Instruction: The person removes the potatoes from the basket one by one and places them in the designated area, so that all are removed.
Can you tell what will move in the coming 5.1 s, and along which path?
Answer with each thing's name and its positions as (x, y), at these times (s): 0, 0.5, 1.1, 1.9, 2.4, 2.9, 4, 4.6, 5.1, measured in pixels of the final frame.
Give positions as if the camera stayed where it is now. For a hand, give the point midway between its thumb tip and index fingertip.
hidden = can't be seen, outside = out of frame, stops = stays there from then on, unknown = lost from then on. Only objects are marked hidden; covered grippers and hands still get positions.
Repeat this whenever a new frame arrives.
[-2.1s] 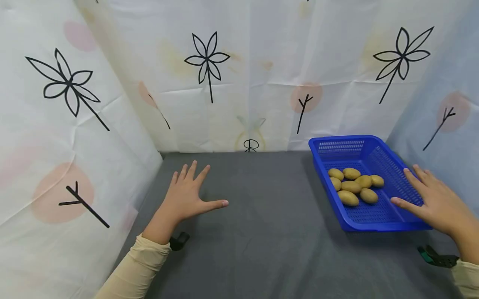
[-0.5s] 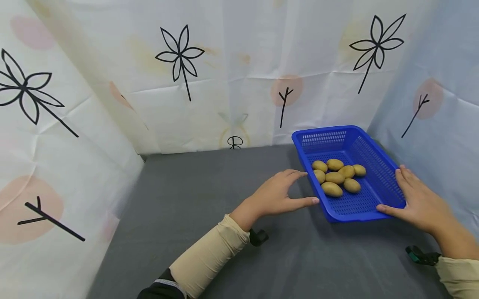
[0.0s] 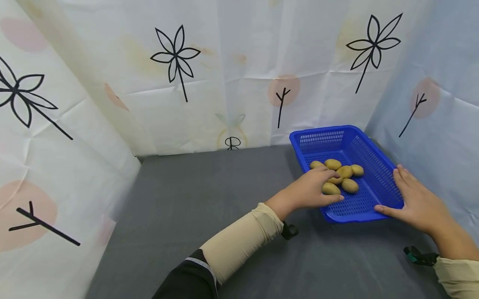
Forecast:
oval yellow-brown potato: (335, 179) hidden hidden hidden hidden (341, 178) (352, 169) (331, 157) (278, 166)
left hand: (342, 188) (341, 190) (339, 188) (342, 178) (337, 177) (343, 180) (357, 170) (335, 158) (281, 167)

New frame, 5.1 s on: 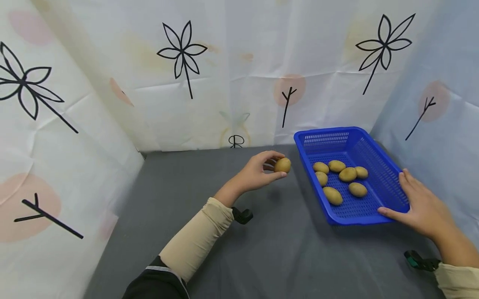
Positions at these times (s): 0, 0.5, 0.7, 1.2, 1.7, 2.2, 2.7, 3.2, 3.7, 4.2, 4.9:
oval yellow-brown potato: (283, 166) (226, 177) (215, 177) (205, 179) stops
left hand: (286, 167) (229, 179) (217, 179) (206, 179) (203, 179) (203, 178) (226, 166) (290, 165) (343, 175) (354, 181) (353, 185)

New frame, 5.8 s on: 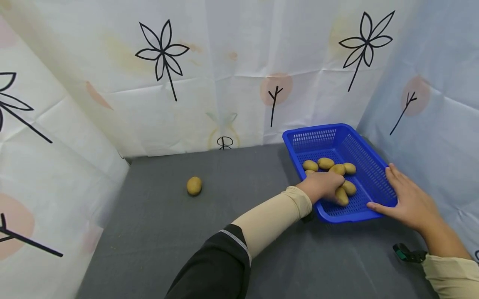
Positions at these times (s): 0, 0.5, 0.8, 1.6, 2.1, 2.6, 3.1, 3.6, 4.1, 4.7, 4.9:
elongated yellow potato: (341, 196) (342, 197) (341, 196) (342, 196) (340, 195) (347, 180) (311, 166) (252, 169) (225, 175) (218, 179) (216, 180)
left hand: (343, 199) (345, 201) (342, 202) (344, 204) (340, 201) (353, 184) (316, 168) (255, 170) (229, 175) (221, 180) (220, 182)

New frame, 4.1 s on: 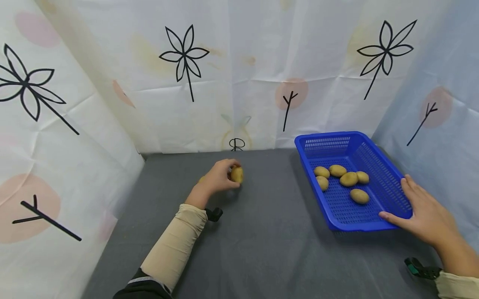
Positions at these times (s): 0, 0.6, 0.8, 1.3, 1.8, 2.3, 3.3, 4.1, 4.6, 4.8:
elongated yellow potato: (237, 175) (229, 179) (227, 180) (225, 179) stops
left hand: (240, 176) (232, 180) (231, 182) (228, 182) (227, 181) (241, 174) (325, 177) (336, 186) (331, 180) (331, 181)

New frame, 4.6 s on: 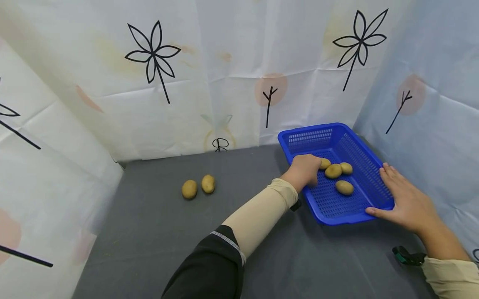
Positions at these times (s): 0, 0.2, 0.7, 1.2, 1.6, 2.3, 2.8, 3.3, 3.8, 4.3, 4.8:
small pale potato: hidden hidden hidden (317, 184) (318, 186) (321, 181) (319, 166) (274, 167) (249, 172) (242, 175) (233, 177)
left hand: (316, 175) (316, 175) (316, 173) (316, 180) (318, 186) (322, 182) (323, 168) (278, 170) (251, 173) (245, 177) (235, 178)

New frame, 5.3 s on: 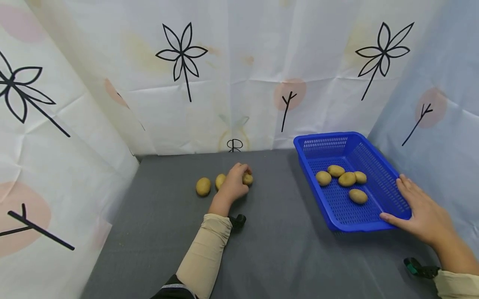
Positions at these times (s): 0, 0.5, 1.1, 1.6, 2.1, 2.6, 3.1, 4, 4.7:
left hand: (247, 180) (250, 182) (249, 182) (250, 178) (268, 174) (327, 179) (360, 188) (376, 166) (378, 166)

